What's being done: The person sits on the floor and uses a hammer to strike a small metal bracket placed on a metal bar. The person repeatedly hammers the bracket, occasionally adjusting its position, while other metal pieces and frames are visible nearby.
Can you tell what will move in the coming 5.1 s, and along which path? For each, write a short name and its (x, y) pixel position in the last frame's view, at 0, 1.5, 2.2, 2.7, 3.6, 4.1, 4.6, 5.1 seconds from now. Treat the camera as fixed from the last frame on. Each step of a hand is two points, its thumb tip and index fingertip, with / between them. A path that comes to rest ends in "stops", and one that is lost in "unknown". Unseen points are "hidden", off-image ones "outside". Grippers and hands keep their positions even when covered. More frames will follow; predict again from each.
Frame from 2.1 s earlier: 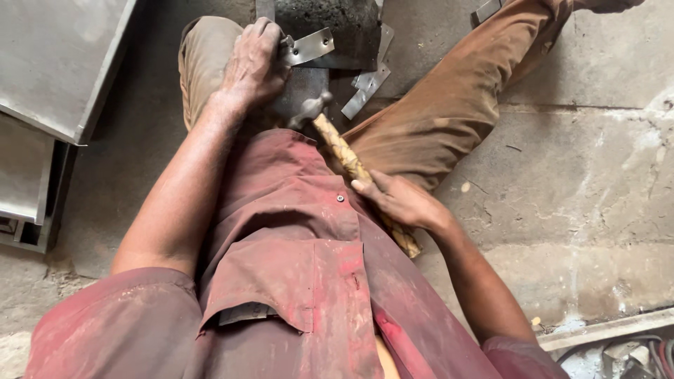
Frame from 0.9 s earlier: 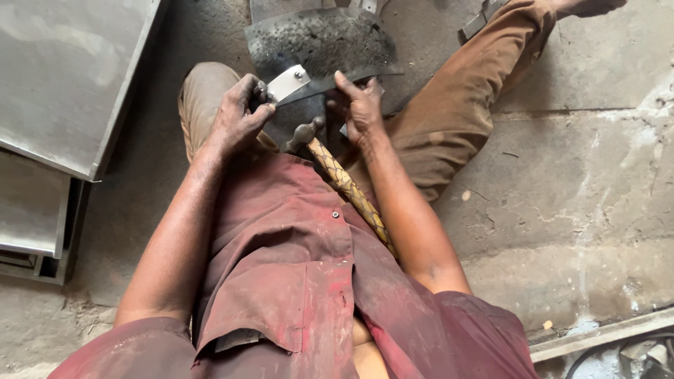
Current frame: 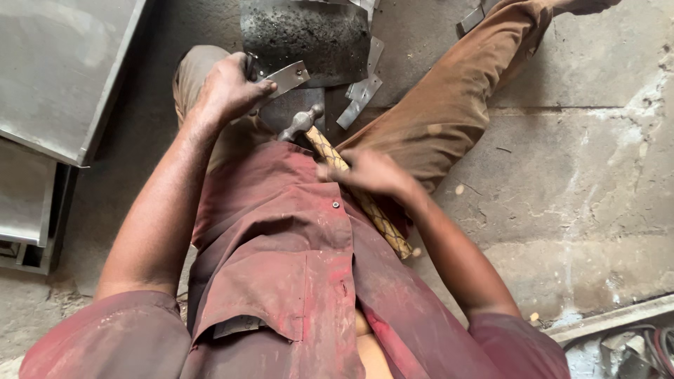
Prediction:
ball-peen hammer with yellow patterned handle: (343, 172) (349, 119) (347, 120) (370, 131) (342, 119) (352, 142) (369, 101) (346, 184)
small flat metal bracket strip: (271, 86) (281, 93) (293, 86) (289, 87) (244, 103) (274, 79) (245, 102) (272, 80)
small dark steel punch: (251, 66) (265, 85) (276, 64) (269, 66) (281, 64) (264, 61) (287, 67) (267, 60)
left hand: (270, 85)/(250, 75) (281, 98)/(259, 89) (292, 59)/(288, 60) (288, 61)/(287, 62) (294, 70)/(291, 60) (281, 57)/(275, 57) (291, 68)/(287, 60) (275, 84)/(261, 58)
right hand: (327, 173)/(340, 164) (342, 140)/(358, 105) (335, 136)/(355, 103) (354, 155)/(374, 111) (354, 149)/(365, 120) (355, 170)/(359, 150) (357, 132)/(365, 126) (340, 184)/(340, 178)

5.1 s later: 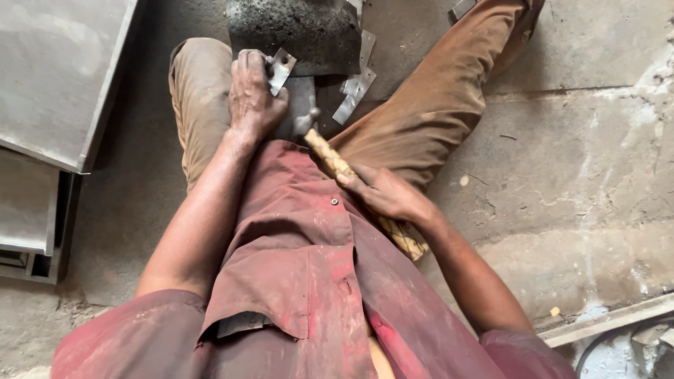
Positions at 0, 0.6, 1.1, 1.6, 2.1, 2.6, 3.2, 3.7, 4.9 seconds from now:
ball-peen hammer with yellow patterned handle: (349, 177) (350, 184) (350, 184) (386, 132) (350, 48) (351, 69) (354, 19) (370, 20) (359, 65)
black pitted rubber mat: (295, 35) (314, 49) (463, 35) (441, 44) stops
small flat metal bracket strip: (274, 82) (280, 77) (279, 69) (289, 77) (290, 69) (290, 63) (290, 61) (288, 58) (290, 70)
small dark steel punch: (268, 63) (252, 69) (249, 58) (249, 83) (247, 76) (247, 73) (249, 71) (246, 69) (254, 78)
left hand: (277, 86)/(262, 61) (277, 75)/(260, 78) (281, 65)/(265, 64) (283, 98)/(248, 75) (285, 91)/(262, 80) (286, 88)/(258, 77) (287, 87)/(259, 76) (285, 86)/(266, 72) (289, 92)/(256, 81)
right hand: (345, 180)/(345, 175) (357, 61)/(359, 62) (425, 97)/(418, 89) (361, 147)/(384, 146) (345, 92)/(355, 91) (363, 107)/(380, 99) (354, 78)/(367, 77) (360, 88)/(375, 90) (355, 102)/(371, 97)

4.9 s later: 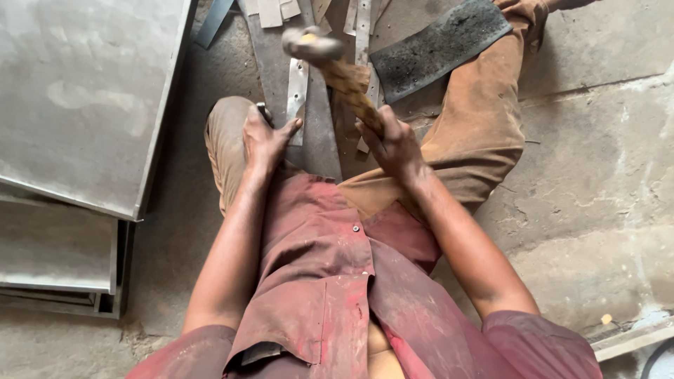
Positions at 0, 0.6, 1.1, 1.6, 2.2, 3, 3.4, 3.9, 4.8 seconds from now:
ball-peen hammer with yellow patterned handle: (348, 89) (336, 87) (325, 106) (336, 99) (333, 87) (332, 89) (389, 196) (391, 209) (353, 204)
black pitted rubber mat: (440, 48) (440, 48) (440, 48) (440, 48) (440, 48) (440, 48) (440, 48) (440, 48) (430, 58)
small flat metal bracket strip: (296, 100) (292, 101) (293, 104) (292, 103) (291, 97) (290, 94) (272, 91) (380, 105) (380, 105)
small dark steel punch: (264, 114) (261, 116) (262, 117) (261, 114) (260, 113) (260, 112) (238, 116) (325, 92) (232, 22)
left hand: (297, 120)/(267, 116) (293, 121)/(269, 120) (295, 121)/(274, 118) (294, 119)/(271, 117) (293, 116)/(271, 111) (289, 117)/(267, 117) (264, 113)/(253, 120) (344, 84)/(330, 94) (263, 23)/(233, 23)
right hand: (356, 121)/(371, 113) (352, 116)/(370, 107) (357, 139)/(373, 129) (362, 126)/(382, 118) (355, 119)/(372, 112) (349, 124)/(366, 115) (380, 222)/(381, 180) (377, 228)/(372, 179) (403, 83)/(408, 88)

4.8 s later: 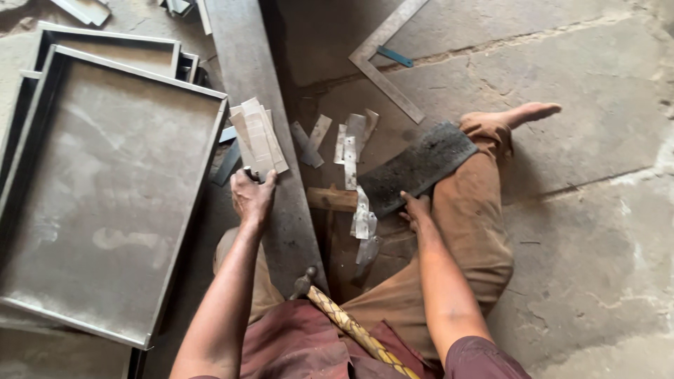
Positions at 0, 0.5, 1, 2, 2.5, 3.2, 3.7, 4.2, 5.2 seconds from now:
black pitted rubber mat: (417, 168) (397, 167) (315, 209) (312, 199) (312, 200) (313, 208) (315, 203) (314, 208) (290, 203)
small flat metal bracket strip: (259, 142) (258, 154) (236, 215) (270, 236) (275, 241) (281, 245) (285, 243) (287, 244) (271, 247)
small dark steel punch: (252, 175) (250, 175) (232, 228) (281, 238) (280, 233) (278, 225) (277, 225) (279, 224) (283, 224)
left hand: (274, 172)/(253, 175) (269, 174)/(261, 179) (255, 220)/(241, 229) (296, 231)/(290, 244) (291, 229)/(272, 223) (297, 228)/(284, 224) (297, 226)/(280, 224) (280, 211)/(281, 207) (298, 219)/(297, 217)
right hand: (400, 189)/(407, 192) (408, 168)/(410, 165) (327, 218)/(332, 217) (306, 225)/(315, 222) (307, 225)/(322, 220) (321, 219)/(326, 212) (313, 222)/(329, 214) (312, 219)/(324, 209) (333, 263)/(353, 262)

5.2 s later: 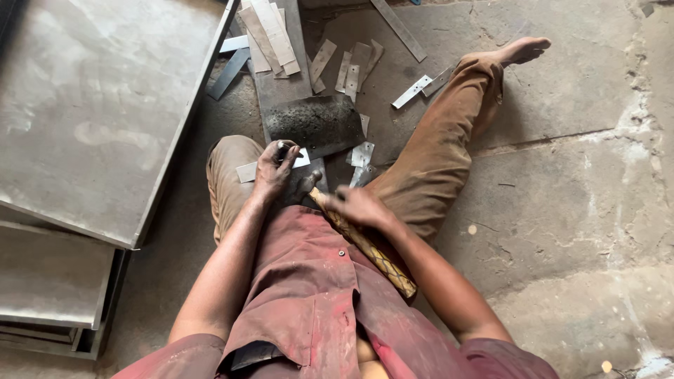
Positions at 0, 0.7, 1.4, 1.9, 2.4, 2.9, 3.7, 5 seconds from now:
ball-peen hammer with yellow patterned handle: (353, 232) (351, 166) (331, 178) (431, 148) (562, 143) (368, 148) (345, 201) (328, 230)
black pitted rubber mat: (314, 125) (314, 125) (314, 125) (314, 125) (314, 125) (314, 125) (314, 125) (329, 138)
small flat metal bracket strip: (273, 165) (264, 162) (261, 163) (264, 166) (262, 166) (263, 169) (266, 156) (300, 156)
small dark steel punch: (280, 152) (292, 149) (293, 152) (293, 154) (291, 152) (272, 151) (257, 133) (263, 121)
left hand: (297, 149)/(295, 148) (300, 155)/(299, 149) (298, 159)/(296, 150) (297, 151)/(294, 149) (298, 156)/(295, 149) (285, 146)/(286, 146) (266, 130)/(276, 138) (291, 122)/(283, 129)
right hand: (324, 199)/(341, 204) (365, 210)/(376, 191) (363, 201)/(372, 198) (392, 199)/(402, 204) (420, 180)/(428, 185) (377, 187)/(387, 192) (362, 219)/(366, 222) (326, 154)/(331, 154)

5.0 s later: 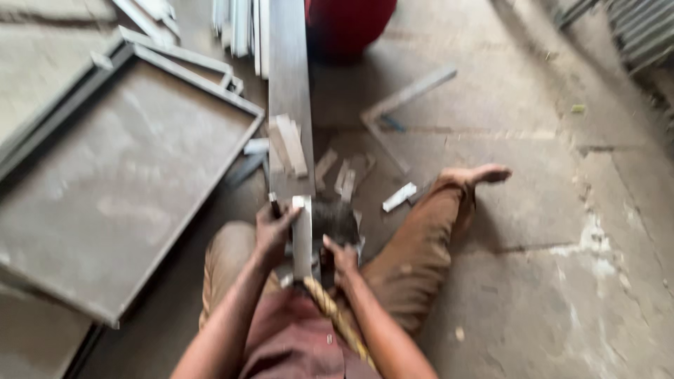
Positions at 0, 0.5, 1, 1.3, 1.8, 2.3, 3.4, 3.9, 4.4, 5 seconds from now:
ball-peen hammer with yellow patterned handle: (331, 313) (331, 313) (331, 313) (331, 313) (331, 313) (331, 313) (331, 313) (331, 313) (331, 297) (331, 291)
black pitted rubber mat: (329, 223) (326, 216) (314, 218) (313, 217) (310, 216) (305, 216) (310, 209) (301, 209) stops
small flat metal bracket strip: (302, 237) (299, 237) (298, 243) (276, 249) (284, 242) (291, 237) (283, 233) (285, 238) (288, 242) (287, 236)
small dark steel punch: (275, 205) (277, 202) (305, 233) hidden hidden hidden hidden (277, 228) stops
left hand: (298, 208)/(290, 213) (297, 212)/(287, 210) (297, 231)/(297, 231) (304, 251)/(295, 242) (291, 250)/(283, 232) (296, 247)/(287, 236) (275, 215)/(272, 212) (291, 226)/(287, 228) (291, 233)/(289, 234) (289, 230)/(287, 228)
right hand: (323, 239)/(327, 240) (325, 235)/(328, 237) (325, 234)/(329, 239) (327, 235)/(330, 239) (325, 230)/(328, 234) (318, 235)/(323, 238) (308, 231)/(319, 226) (312, 235)/(318, 237) (335, 312)/(341, 296) (333, 303)/(335, 291)

